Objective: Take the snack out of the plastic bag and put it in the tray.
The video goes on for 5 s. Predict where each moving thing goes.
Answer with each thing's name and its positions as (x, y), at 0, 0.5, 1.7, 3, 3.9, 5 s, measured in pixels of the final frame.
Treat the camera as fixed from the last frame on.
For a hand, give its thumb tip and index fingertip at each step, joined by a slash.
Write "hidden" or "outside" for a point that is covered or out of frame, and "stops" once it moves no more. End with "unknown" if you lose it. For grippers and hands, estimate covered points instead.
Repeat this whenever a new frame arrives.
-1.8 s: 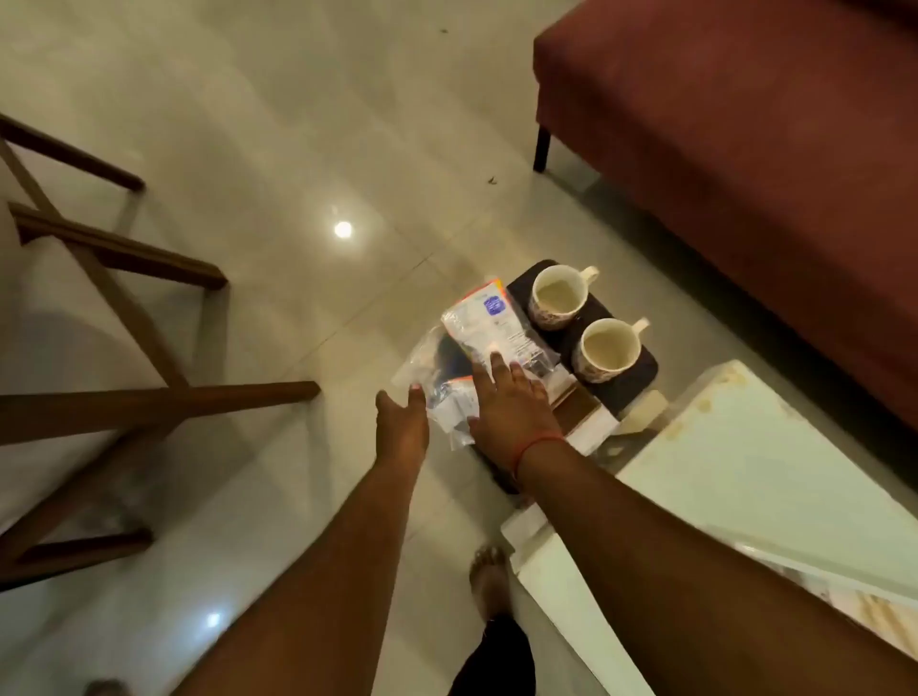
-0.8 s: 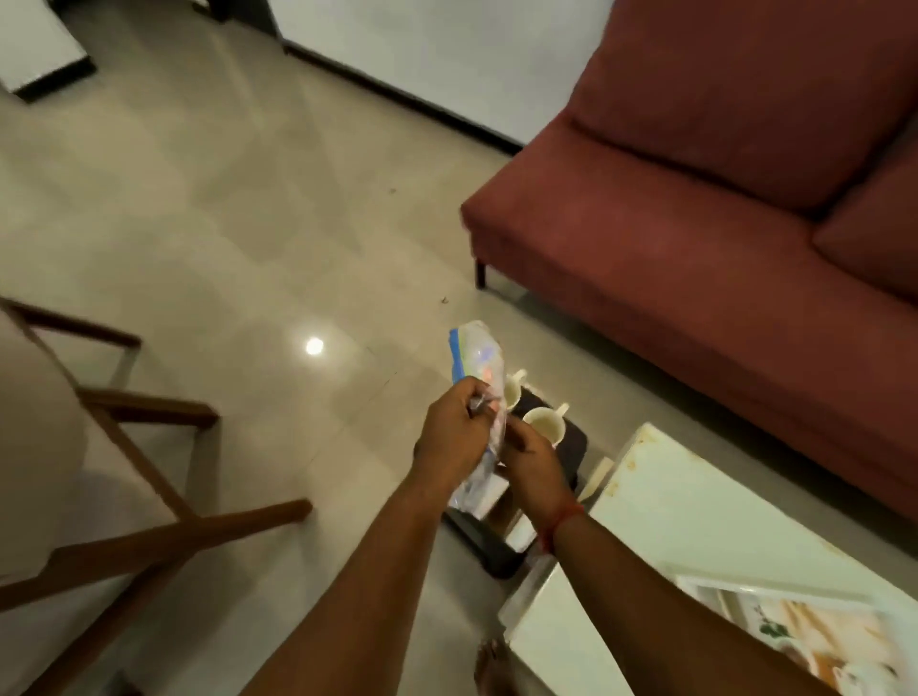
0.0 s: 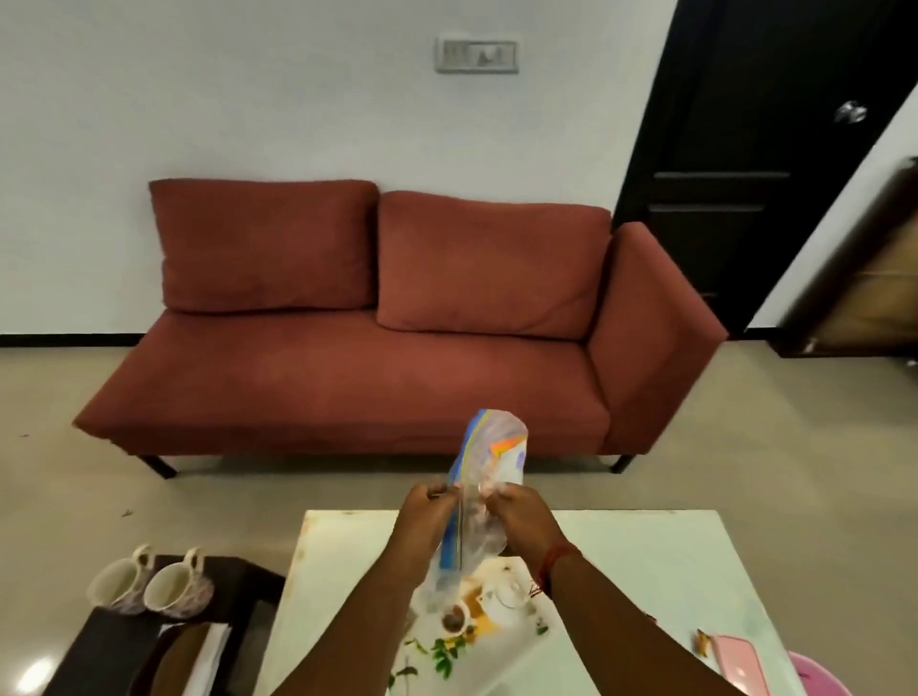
clear zip bag with blue seal: (476, 495) (512, 583) (455, 574) (427, 603) (331, 635) (477, 633)
orange Kurkure snack packet: hidden hidden hidden (429, 577) (468, 636) hidden
orange Kurkure snack packet: hidden hidden hidden (443, 627) (344, 620) (456, 603)
orange Kurkure snack packet: hidden hidden hidden (416, 636) (324, 672) (435, 665)
left hand: (459, 487)/(452, 496) (510, 524)/(507, 517) (452, 505)/(455, 521) (372, 542)/(384, 534) (283, 632)/(289, 633) (415, 615)/(423, 607)
right hand: (488, 499)/(479, 513) (542, 582)/(531, 582) (479, 526)/(474, 547) (461, 569)/(466, 567) (472, 626)/(474, 633) (446, 626)/(459, 607)

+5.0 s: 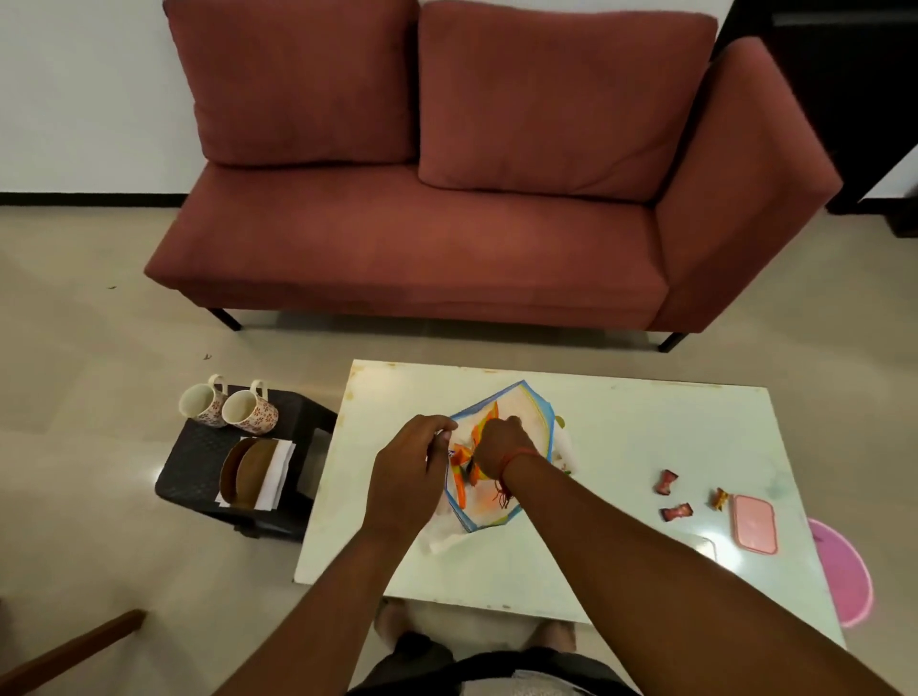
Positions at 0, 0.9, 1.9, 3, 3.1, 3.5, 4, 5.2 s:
clear zip bag with blue seal: (499, 453) (422, 436) (378, 470) (571, 481) (558, 480) (464, 448) (362, 442) (473, 417)
orange Kurkure snack packet: (483, 435) (511, 392) (515, 450) hidden hidden hidden (515, 471) (515, 471)
orange Kurkure snack packet: (459, 474) (404, 459) (364, 493) (506, 473) (501, 485) (482, 457) (481, 424) hidden
left hand: (442, 433)/(450, 428) (369, 428)/(376, 422) (331, 458)/(337, 454) (507, 452)/(496, 444) (491, 448)/(486, 440) (417, 438)/(421, 432) (318, 441)/(325, 433) (473, 409)/(474, 398)
right hand: (473, 451)/(486, 439) (536, 378)/(531, 380) (492, 476)/(498, 471) (504, 445)/(506, 432) (499, 452)/(499, 441) (500, 422)/(505, 430) (522, 432)/(521, 428) (491, 435)/(481, 406)

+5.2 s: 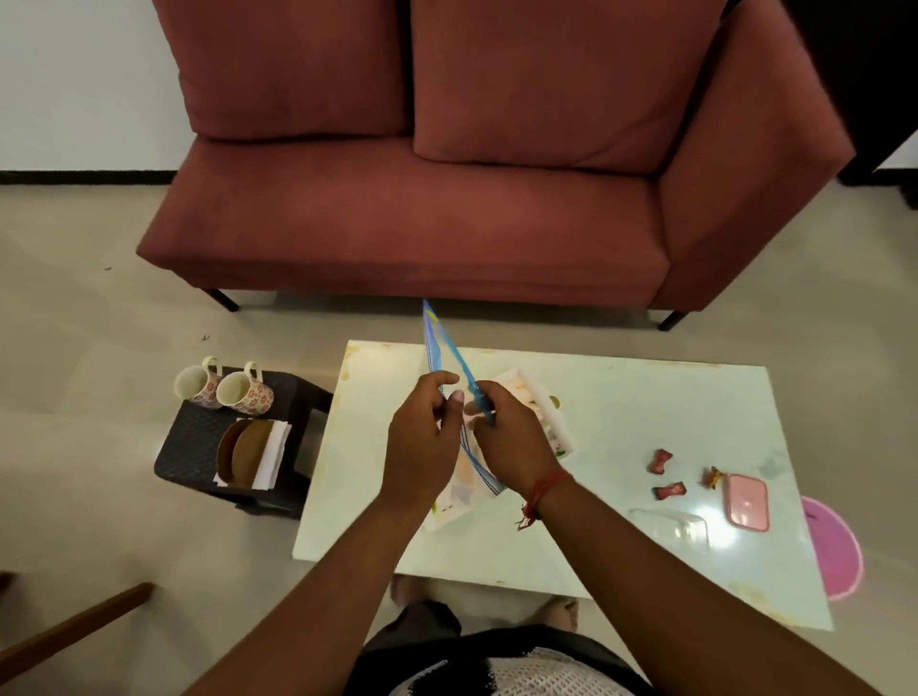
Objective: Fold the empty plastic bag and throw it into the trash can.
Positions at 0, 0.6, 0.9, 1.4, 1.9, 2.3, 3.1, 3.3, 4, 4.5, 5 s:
clear zip bag with blue seal: (459, 399) (508, 438) (484, 444) (494, 443) (564, 439) (575, 448) (569, 423) (582, 421) (567, 423) (552, 406) (581, 407)
left hand: (458, 391)/(459, 380) (436, 361)/(419, 371) (406, 337)/(403, 346) (419, 393)/(393, 339) (435, 368)/(449, 348) (464, 369)/(459, 369) (522, 392)/(523, 373) (524, 384)/(533, 345) (473, 375)/(515, 400) (546, 416)/(545, 367) (577, 436)/(580, 353)
right hand: (478, 417)/(469, 388) (574, 376)/(547, 365) (575, 405)/(562, 396) (577, 404)/(598, 378) (698, 378)/(692, 359) (699, 388)/(708, 399) (606, 411)/(593, 387) (636, 414)/(613, 384) (596, 441)/(589, 383) (573, 440)/(550, 387) (575, 415)/(609, 351)

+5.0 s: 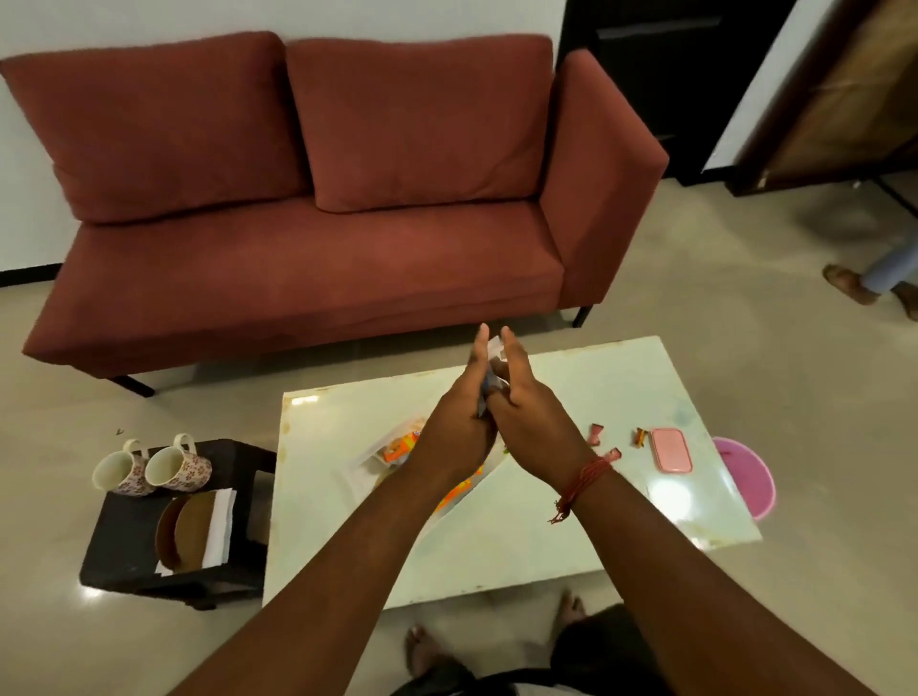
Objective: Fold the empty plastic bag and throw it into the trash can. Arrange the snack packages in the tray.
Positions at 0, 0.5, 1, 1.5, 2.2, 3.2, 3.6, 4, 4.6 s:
clear zip bag with blue seal: (493, 373) (651, 386) (768, 444) (721, 461) hidden hidden hidden hidden hidden
orange Kurkure snack packet: (460, 447) (460, 447) (460, 447) (460, 447) (460, 447) (460, 447) (460, 447) (456, 441) (499, 426)
left hand: (496, 400)/(480, 327) (633, 395)/(636, 361) (690, 436)/(671, 397) (673, 456)/(650, 424) (705, 432)/(676, 401) (461, 498)/(426, 468) (463, 473)/(435, 453) (458, 467)/(440, 445) (492, 449)/(480, 431)
right hand: (490, 381)/(505, 324) (667, 389)/(647, 376) (775, 460)/(766, 451) (718, 475)/(719, 460) (719, 433)/(733, 425) (472, 501)/(490, 462) (477, 472)/(489, 450) (468, 460)/(474, 461) (505, 394)/(493, 393)

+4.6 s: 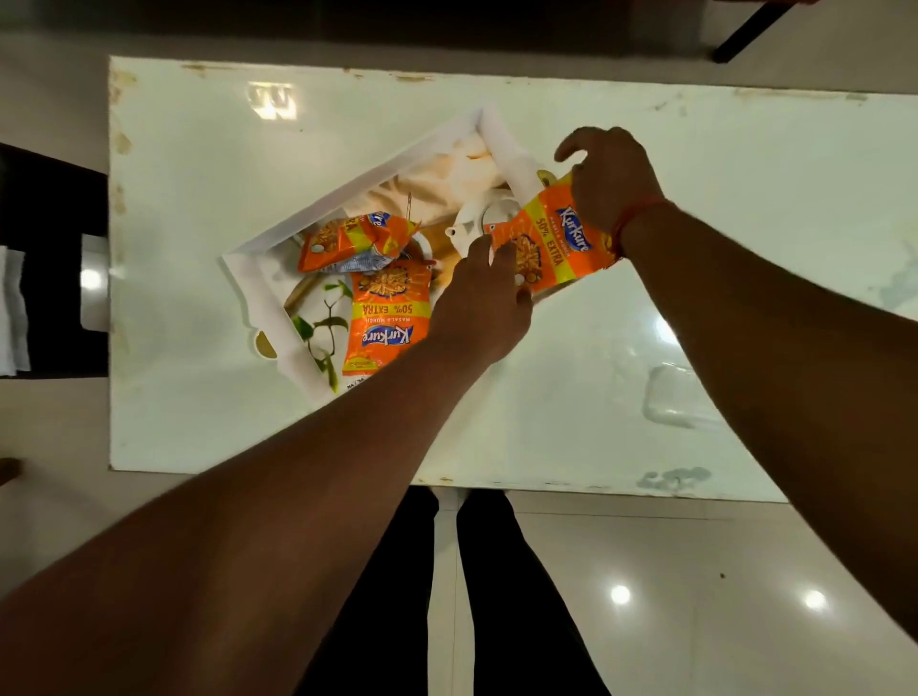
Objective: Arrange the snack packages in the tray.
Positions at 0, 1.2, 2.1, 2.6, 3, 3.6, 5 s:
orange Kurkure snack packet: (387, 319) (381, 305) (457, 293) (492, 145) (500, 133) stops
orange Kurkure snack packet: (552, 238) (494, 225) stops
orange Kurkure snack packet: (356, 241) (356, 241) (356, 241) (356, 241) (356, 241) (369, 250) (472, 220)
left hand: (526, 287)/(510, 241) (422, 301)/(436, 284) (447, 347)/(434, 318) (473, 208)/(457, 178) (518, 198)/(497, 166) (299, 211)/(301, 191) (421, 264)/(424, 262)
right hand: (588, 167)/(560, 159) (455, 299)/(470, 282) (480, 296)/(483, 274) (538, 115)/(526, 103) (555, 102)/(548, 92) (438, 254)/(453, 253) (536, 182)/(527, 177)

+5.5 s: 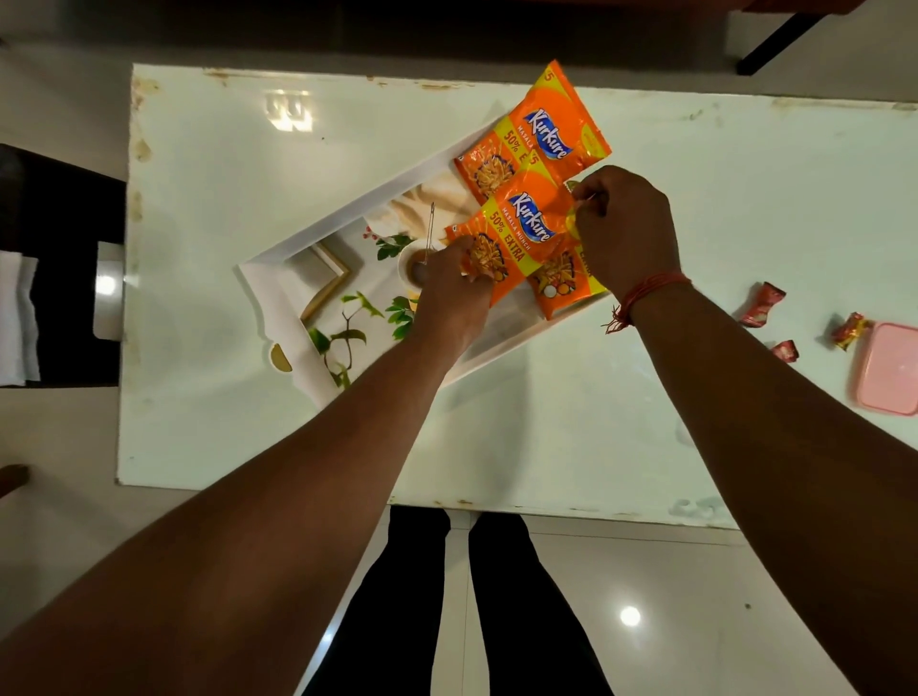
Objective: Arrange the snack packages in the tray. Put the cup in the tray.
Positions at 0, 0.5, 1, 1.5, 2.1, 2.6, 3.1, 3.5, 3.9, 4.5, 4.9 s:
white floral mug: hidden hidden outside outside outside outside outside (105, 135) (363, 203) (396, 221) (399, 221)
white floral mug: outside outside outside outside outside outside (9, 162) (297, 234) (439, 305) (444, 316) (449, 318)
left hand: (489, 280)/(481, 238) (469, 265)/(465, 232) (340, 317)/(311, 251) (258, 317)/(216, 245) outside outside outside (158, 191)/(149, 102) (373, 253)/(396, 190) (396, 260)/(430, 210) (391, 260)/(434, 208)
right hand: (589, 199)/(577, 194) (533, 237)/(541, 208) (351, 314)/(383, 248) (303, 318)/(331, 246) outside outside outside (173, 250)/(216, 174) (373, 329)/(417, 257) (394, 338)/(441, 256) (398, 342)/(442, 261)

